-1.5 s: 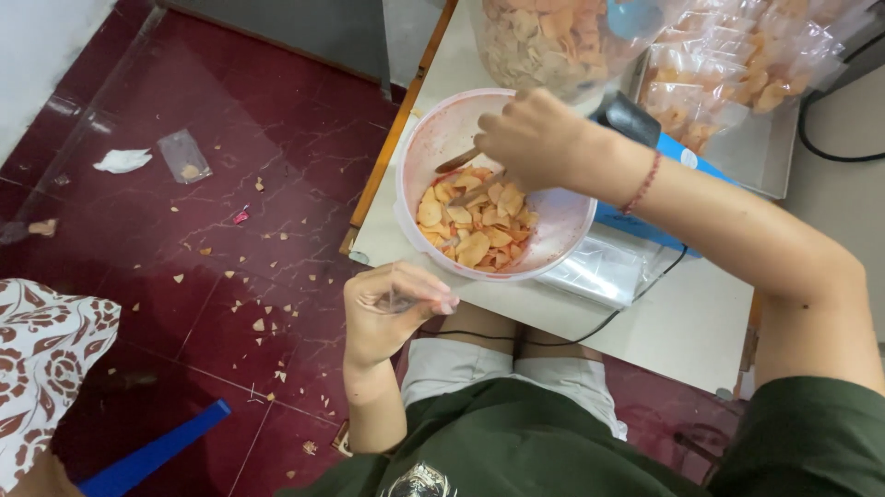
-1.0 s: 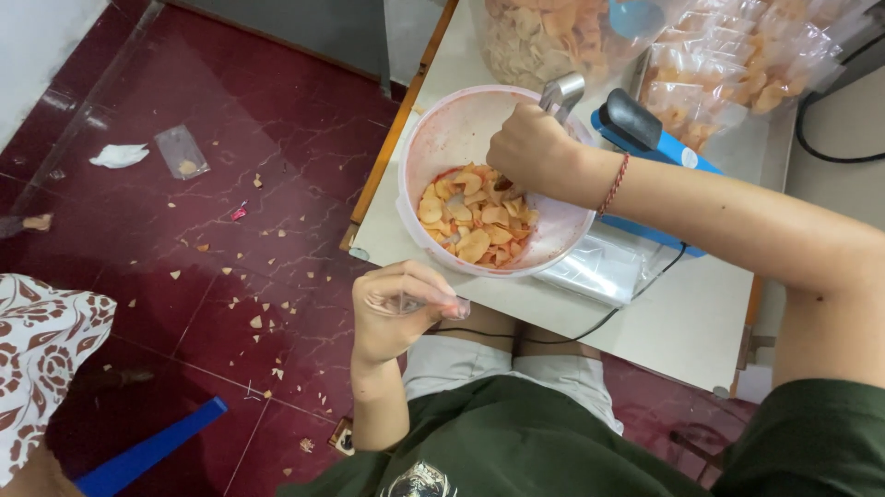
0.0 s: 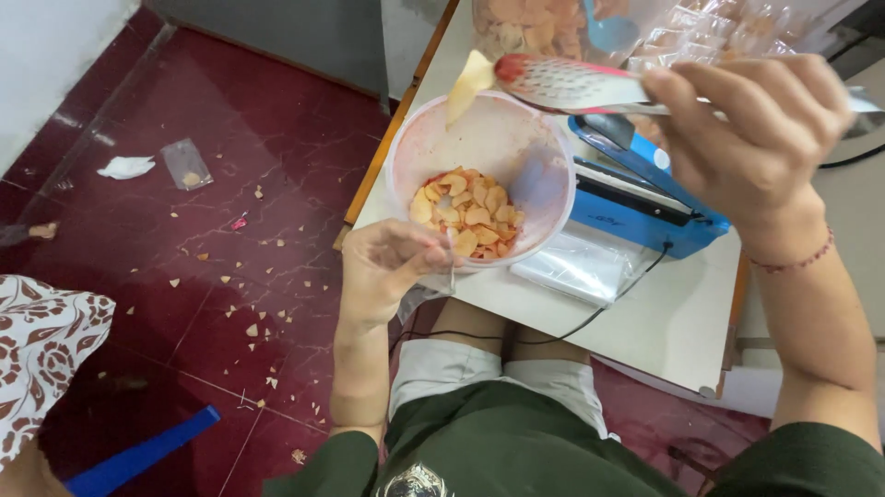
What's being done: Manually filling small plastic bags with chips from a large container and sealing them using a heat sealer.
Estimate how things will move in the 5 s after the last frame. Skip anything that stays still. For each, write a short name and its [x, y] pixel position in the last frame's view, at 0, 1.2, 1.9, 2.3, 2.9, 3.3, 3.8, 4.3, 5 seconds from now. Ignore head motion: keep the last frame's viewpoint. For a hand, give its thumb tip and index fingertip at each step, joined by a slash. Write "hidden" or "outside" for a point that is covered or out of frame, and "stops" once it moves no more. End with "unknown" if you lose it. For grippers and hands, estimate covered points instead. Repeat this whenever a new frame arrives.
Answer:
metal tongs: [664, 94] [714, 157] [703, 167] [712, 163] [705, 167] [706, 174] [726, 139] [703, 125] [661, 154]
small clear plastic bag: [429, 269] [490, 256] [495, 254] [502, 251] [506, 253] [506, 249] [469, 225] [401, 103] [457, 141]
large pale yellow chip: [470, 83] [525, 162] [517, 197] [516, 200] [518, 217] [521, 221] [494, 192] [416, 85] [467, 120]
left hand: [445, 256]/[438, 246] [504, 251]/[501, 242] [506, 254]/[511, 234] [509, 245]/[518, 236] [513, 253]/[516, 241] [513, 251]/[523, 238] [492, 226]/[493, 184] [420, 97]/[420, 88] [455, 119]/[461, 118]
right hand: [637, 121]/[643, 85] [724, 167]/[721, 144] [741, 161]/[704, 162] [752, 170]/[726, 177] [753, 179]/[718, 184] [762, 171]/[709, 204] [790, 129]/[770, 139] [731, 111]/[703, 112] [659, 143]/[658, 148]

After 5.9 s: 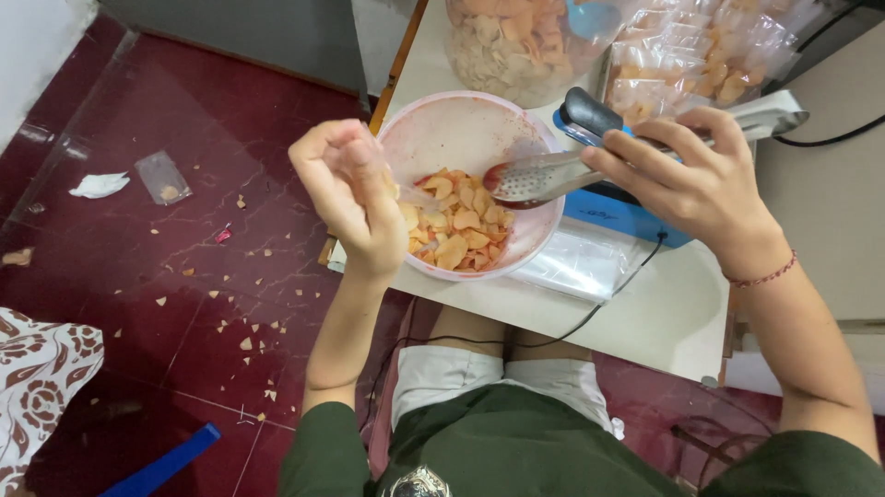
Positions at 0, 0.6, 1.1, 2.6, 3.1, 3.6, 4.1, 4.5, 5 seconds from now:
metal tongs: [636, 149] [492, 139] [481, 138] [525, 160] [625, 148] [634, 135] [574, 140] [521, 151] [511, 139]
small clear plastic bag: [404, 196] [379, 149] [383, 156] [288, 142] [391, 151] [412, 161] [398, 154] [398, 153] [413, 154]
large pale yellow chip: [419, 134] [398, 133] hidden [360, 164] [422, 199] [432, 204] [425, 204] [426, 202] [435, 204]
left hand: [354, 146]/[356, 132] [393, 147]/[388, 130] [393, 152]/[391, 146] [328, 148]/[300, 129] [402, 150]/[404, 152] [431, 157]/[424, 151] [410, 153]/[411, 157] [403, 152]/[402, 151] [422, 154]/[419, 156]
right hand: [607, 139]/[588, 145] [483, 145]/[477, 156] [468, 151]/[472, 166] [520, 152]/[499, 158] [620, 171]/[606, 139] [629, 152]/[620, 144] [560, 162]/[544, 129] [494, 167]/[498, 178] [481, 165]/[492, 179]

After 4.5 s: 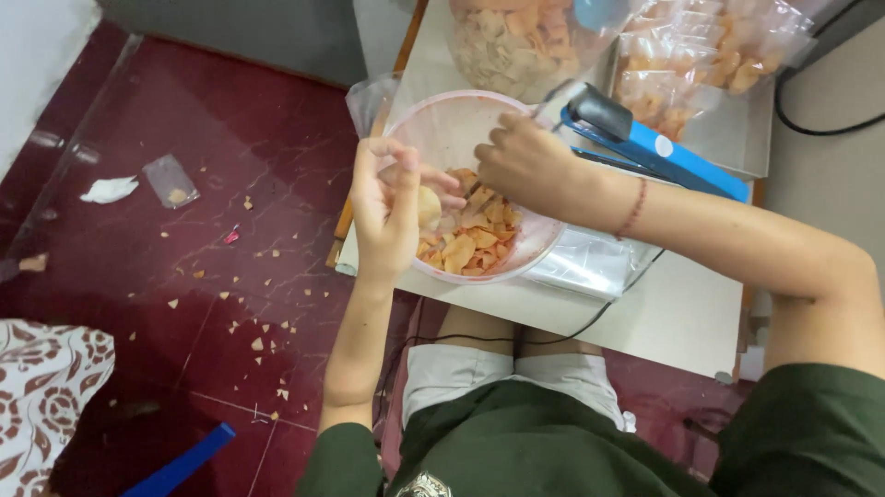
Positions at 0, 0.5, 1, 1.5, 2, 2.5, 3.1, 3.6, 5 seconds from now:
metal tongs: [523, 149] [513, 137] [556, 166] [619, 167] [617, 168] [610, 177] [705, 118] [699, 108] [525, 157]
small clear plastic bag: [398, 159] [412, 159] [405, 158] [411, 154] [407, 151] [409, 150] [464, 161] [479, 169] [438, 156]
large pale yellow chip: [427, 207] [436, 209] [428, 204] [435, 196] [430, 184] [430, 184] [454, 199] [461, 199] hidden
left hand: [403, 158]/[401, 156] [421, 160]/[419, 161] [409, 160]/[405, 156] [419, 160]/[433, 157] [462, 174]/[431, 163] [463, 179]/[433, 160] [487, 205]/[467, 132] [495, 213]/[478, 136] [464, 179]/[444, 169]
right hand: [496, 166]/[501, 177] [483, 164]/[494, 178] [549, 165]/[552, 171] [610, 177]/[608, 150] [596, 185]/[602, 155] [598, 183]/[598, 158] [703, 130]/[721, 101] [721, 121]/[702, 73] [489, 187]/[496, 193]

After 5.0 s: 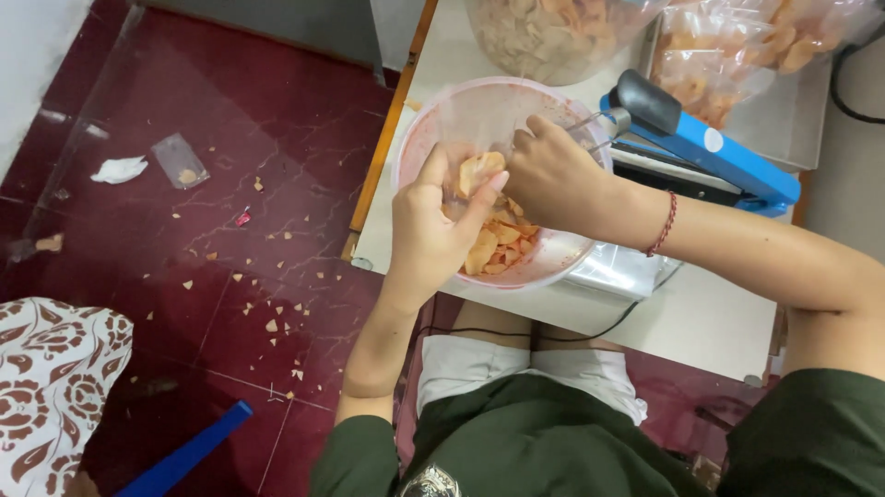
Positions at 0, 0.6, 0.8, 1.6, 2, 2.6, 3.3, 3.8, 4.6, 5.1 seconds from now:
metal tongs: [560, 149] [607, 164] [667, 179] [673, 184] [672, 180] [705, 138] [703, 144] [632, 161] [523, 204] [523, 204]
small clear plastic bag: [473, 155] [457, 153] [438, 148] [466, 148] [493, 172] [543, 197] [541, 192] [439, 146] [632, 292] [657, 338]
left hand: [501, 181]/[478, 168] [484, 171]/[461, 153] [477, 169]/[455, 150] [505, 183]/[476, 149] [518, 200]/[497, 159] [543, 248]/[541, 190] [539, 248]/[539, 190] [491, 190]/[469, 138] [651, 326]/[624, 250] [682, 331]/[672, 302]
right hand: [518, 181]/[526, 187] [577, 156]/[563, 168] [633, 175]/[618, 164] [668, 207]/[666, 171] [673, 201]/[667, 176] [703, 164]/[694, 173] [709, 173]/[712, 140] [586, 205]/[593, 133] [690, 298]/[677, 252] [682, 326]/[680, 320]

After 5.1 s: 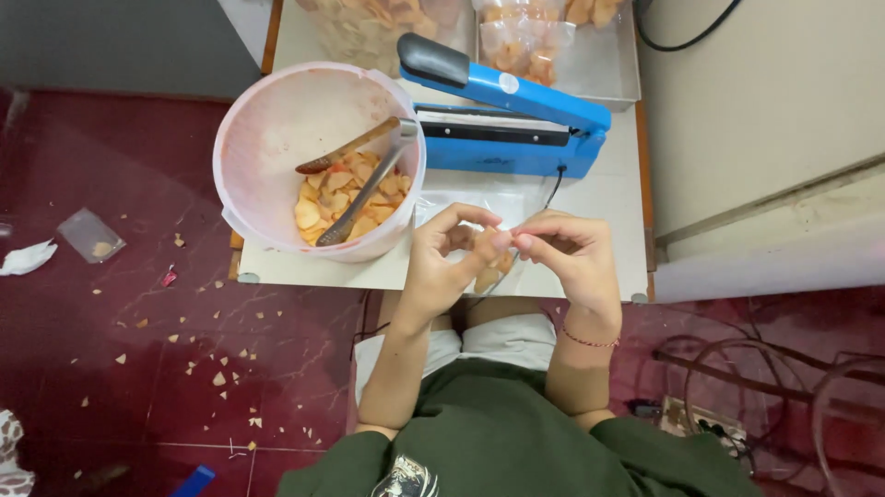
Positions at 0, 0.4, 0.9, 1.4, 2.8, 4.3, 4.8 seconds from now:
small clear plastic bag: [495, 257] [498, 273] [520, 243] [531, 287] [520, 318] [517, 305] [517, 250]
left hand: [507, 241]/[499, 220] [502, 243]/[499, 229] [529, 261]/[518, 218] [532, 269]/[505, 216] [501, 269]/[506, 246] [508, 261]/[512, 255] [514, 239]/[513, 231]
right hand: [515, 240]/[514, 236] [508, 243]/[508, 230] [524, 242]/[524, 213] [548, 247]/[534, 224] [537, 272]/[528, 260] [531, 270]/[530, 266] [536, 220]/[537, 219]

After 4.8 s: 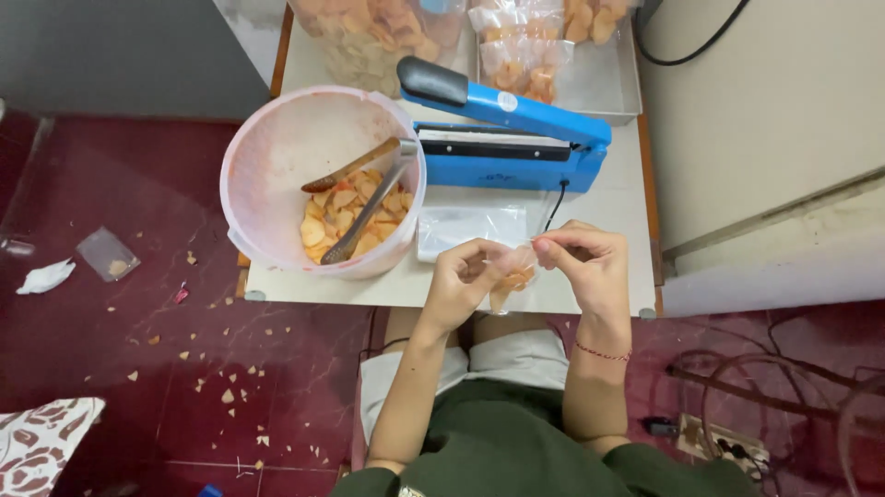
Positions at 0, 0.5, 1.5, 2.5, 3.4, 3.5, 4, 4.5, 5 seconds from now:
small clear plastic bag: [512, 273] [496, 216] [494, 165] [509, 169] [503, 158] stops
left hand: [512, 261]/[511, 253] [495, 194]/[508, 203] [487, 141]/[486, 157] [500, 144]/[500, 160] [499, 129]/[486, 143] [513, 110]/[506, 124] [480, 21]/[470, 22] [487, 28]/[469, 22] [489, 28]/[470, 24]
right hand: [534, 242]/[535, 241] [511, 189]/[512, 183] [470, 68]/[476, 95] [462, 80]/[479, 117] [463, 77]/[475, 110] [463, 78]/[474, 109] [472, 99]/[476, 104] [475, 92]/[477, 103] [475, 90]/[479, 103]

